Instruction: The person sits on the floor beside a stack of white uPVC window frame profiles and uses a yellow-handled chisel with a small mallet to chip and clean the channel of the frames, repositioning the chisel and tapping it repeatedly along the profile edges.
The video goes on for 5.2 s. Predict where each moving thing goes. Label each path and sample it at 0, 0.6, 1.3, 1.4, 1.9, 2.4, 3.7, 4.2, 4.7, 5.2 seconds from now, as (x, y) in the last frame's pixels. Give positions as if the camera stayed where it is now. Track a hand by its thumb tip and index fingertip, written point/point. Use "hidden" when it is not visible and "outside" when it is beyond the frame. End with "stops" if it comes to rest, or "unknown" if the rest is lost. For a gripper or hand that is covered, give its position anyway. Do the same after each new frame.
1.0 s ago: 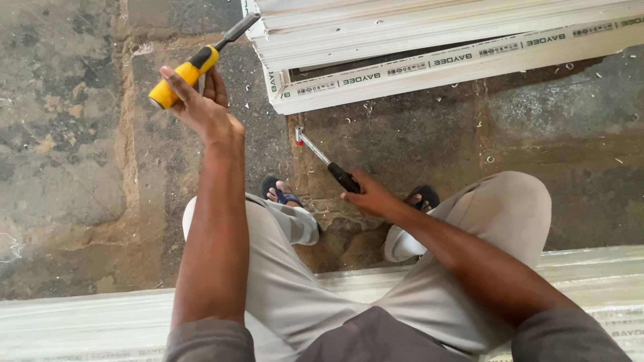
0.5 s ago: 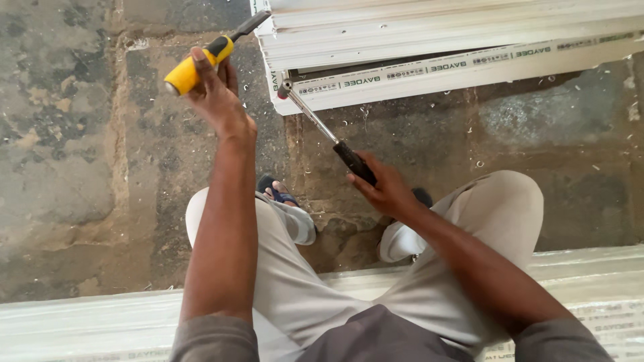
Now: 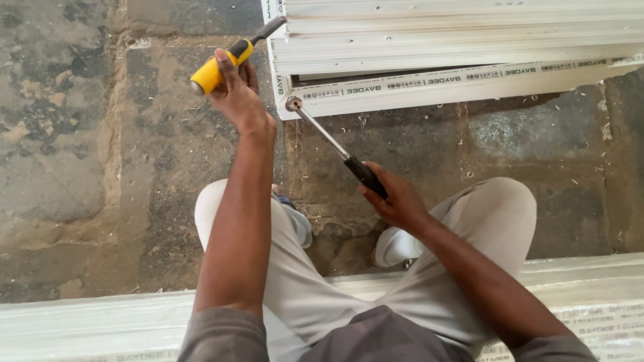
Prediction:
yellow-handled chisel: (238, 53) (242, 51) (243, 49) (245, 53) (200, 59) (234, 69) (247, 55) (253, 57) stops
small black-handled mallet: (345, 157) (250, 168) (247, 152) (267, 129) (362, 155) (357, 179) (355, 185) stops
left hand: (216, 52)/(220, 55) (240, 38)/(228, 34) (243, 37)/(232, 35) (246, 38)/(233, 35) (208, 39)/(201, 41) (215, 36)/(214, 44) (240, 69)/(230, 41) (247, 85)/(239, 61) (243, 86)/(233, 65) (248, 91)/(236, 70)
right hand: (361, 189)/(365, 162) (325, 168)/(273, 171) (303, 164)/(255, 157) (311, 149)/(262, 140) (381, 191)/(386, 157) (363, 208)/(364, 197) (356, 215)/(359, 199) (355, 216)/(356, 202) stops

